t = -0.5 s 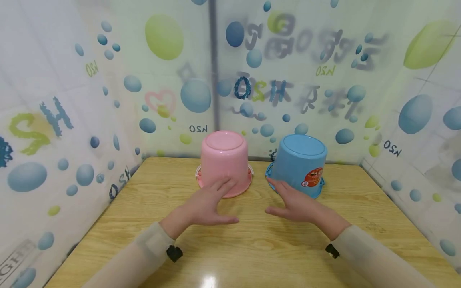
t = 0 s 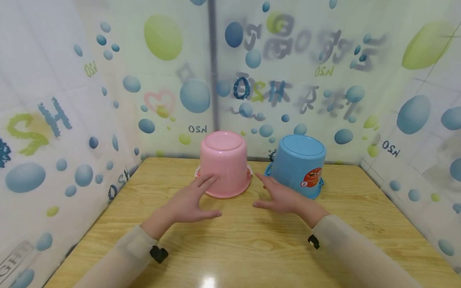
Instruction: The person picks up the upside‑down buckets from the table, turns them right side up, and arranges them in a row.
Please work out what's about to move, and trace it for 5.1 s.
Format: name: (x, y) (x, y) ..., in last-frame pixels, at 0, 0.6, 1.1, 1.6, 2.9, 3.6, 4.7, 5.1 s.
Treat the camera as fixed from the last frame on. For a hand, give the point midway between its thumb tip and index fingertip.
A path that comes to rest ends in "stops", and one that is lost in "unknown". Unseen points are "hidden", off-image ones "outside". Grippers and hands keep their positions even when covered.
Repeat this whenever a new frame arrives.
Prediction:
pink plastic bucket: (224, 164) (224, 164) (224, 164) (224, 164) (220, 157) (220, 148) (217, 155) (216, 154)
left hand: (216, 194) (195, 181) (198, 177) (200, 175) (193, 169) (191, 164) (184, 158) (182, 160)
right hand: (250, 188) (244, 179) (242, 176) (240, 176) (238, 169) (239, 164) (243, 157) (243, 160)

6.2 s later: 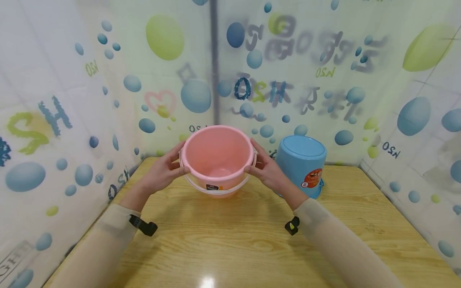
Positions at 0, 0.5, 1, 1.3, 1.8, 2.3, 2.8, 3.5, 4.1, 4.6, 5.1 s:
left hand: (186, 155) (184, 154) (181, 151) (180, 148) (179, 146) (181, 145) (172, 142) (203, 149) (252, 183) (272, 188) (273, 177)
right hand: (244, 153) (241, 155) (236, 151) (234, 149) (234, 145) (235, 143) (237, 142) (258, 167) (282, 191) (320, 188) (321, 187)

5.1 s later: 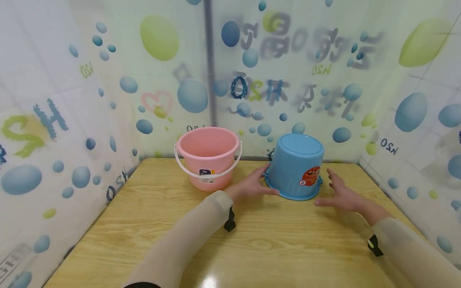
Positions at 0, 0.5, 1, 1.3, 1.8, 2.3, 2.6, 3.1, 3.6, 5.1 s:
blue plastic bucket: (296, 166) (296, 166) (296, 166) (293, 163) (293, 159) (293, 155) (292, 155) (295, 166) (295, 168) (292, 172)
left hand: (270, 176) (270, 176) (270, 175) (269, 171) (268, 167) (267, 165) (267, 163) (265, 164) (262, 162) (262, 159)
right hand: (318, 185) (311, 183) (309, 180) (310, 175) (313, 172) (316, 171) (318, 170) (316, 172) (318, 167) (319, 166)

